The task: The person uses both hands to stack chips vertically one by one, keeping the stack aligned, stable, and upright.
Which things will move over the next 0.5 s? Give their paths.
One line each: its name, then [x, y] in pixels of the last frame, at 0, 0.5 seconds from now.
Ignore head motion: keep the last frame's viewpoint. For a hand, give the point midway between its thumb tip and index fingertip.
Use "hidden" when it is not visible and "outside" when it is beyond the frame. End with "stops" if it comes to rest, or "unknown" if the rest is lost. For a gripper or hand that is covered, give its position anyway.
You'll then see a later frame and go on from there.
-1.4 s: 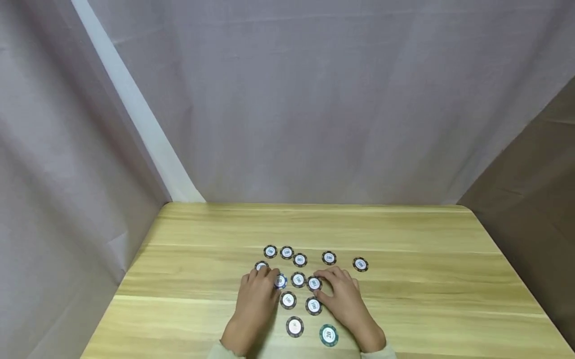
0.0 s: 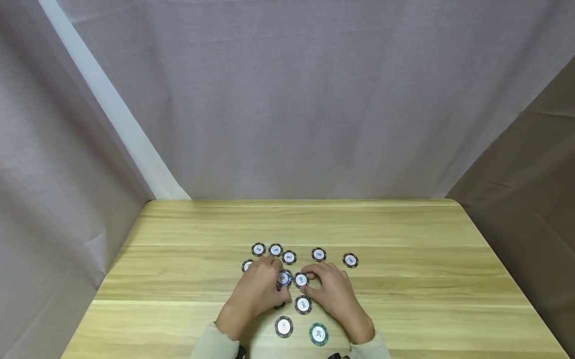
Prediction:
left hand: [291, 279] [303, 280]

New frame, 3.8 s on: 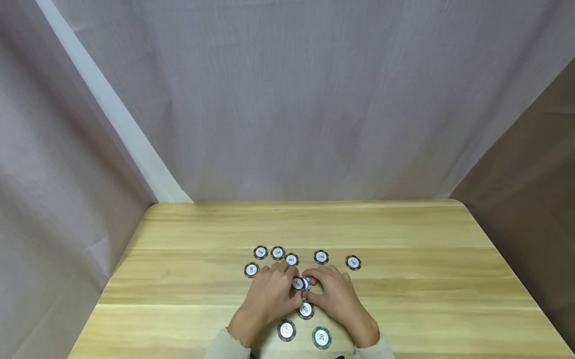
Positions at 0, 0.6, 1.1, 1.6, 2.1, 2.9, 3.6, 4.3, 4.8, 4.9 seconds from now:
black poker chip: [252, 269] [252, 269] [252, 269] [252, 269] [251, 270] [251, 271] [251, 272] [262, 278] [283, 282] [287, 280]
left hand: [307, 282] [310, 282] [312, 282] [291, 276] [264, 270] [261, 272] [261, 272] [269, 281] [291, 280] [296, 278]

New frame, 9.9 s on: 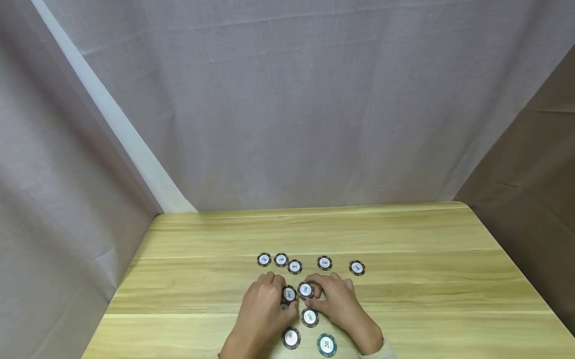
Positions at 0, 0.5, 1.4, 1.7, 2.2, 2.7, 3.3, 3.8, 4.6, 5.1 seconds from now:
black poker chip: [288, 294] [299, 291] [307, 289] stops
dark brown poker chip: [291, 338] [291, 338] [291, 338] [291, 338] [291, 338] [291, 338] [292, 338] [293, 346] [292, 307] [301, 289]
left hand: [297, 295] [308, 290] [312, 288] [303, 290] [291, 306] [296, 333] [302, 336] [301, 345] [300, 310] [309, 290]

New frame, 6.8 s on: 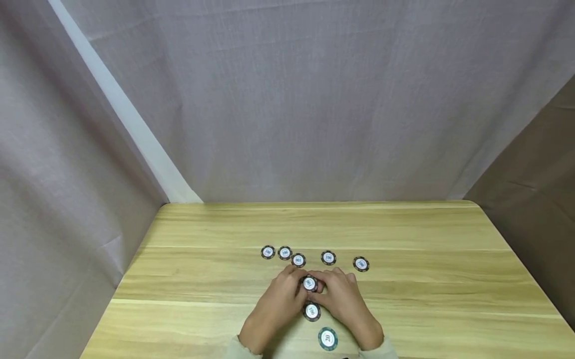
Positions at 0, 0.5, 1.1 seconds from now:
left hand: [314, 279] [285, 255] [280, 253]

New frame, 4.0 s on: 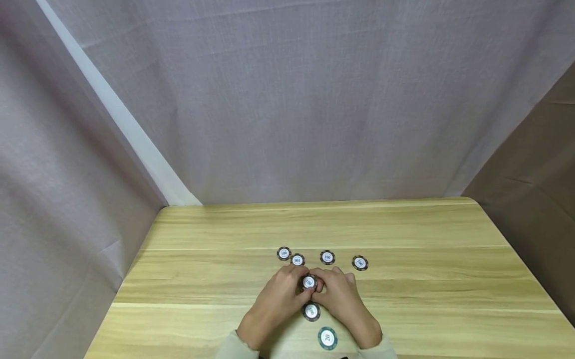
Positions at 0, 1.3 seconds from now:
left hand: [320, 280] [295, 253]

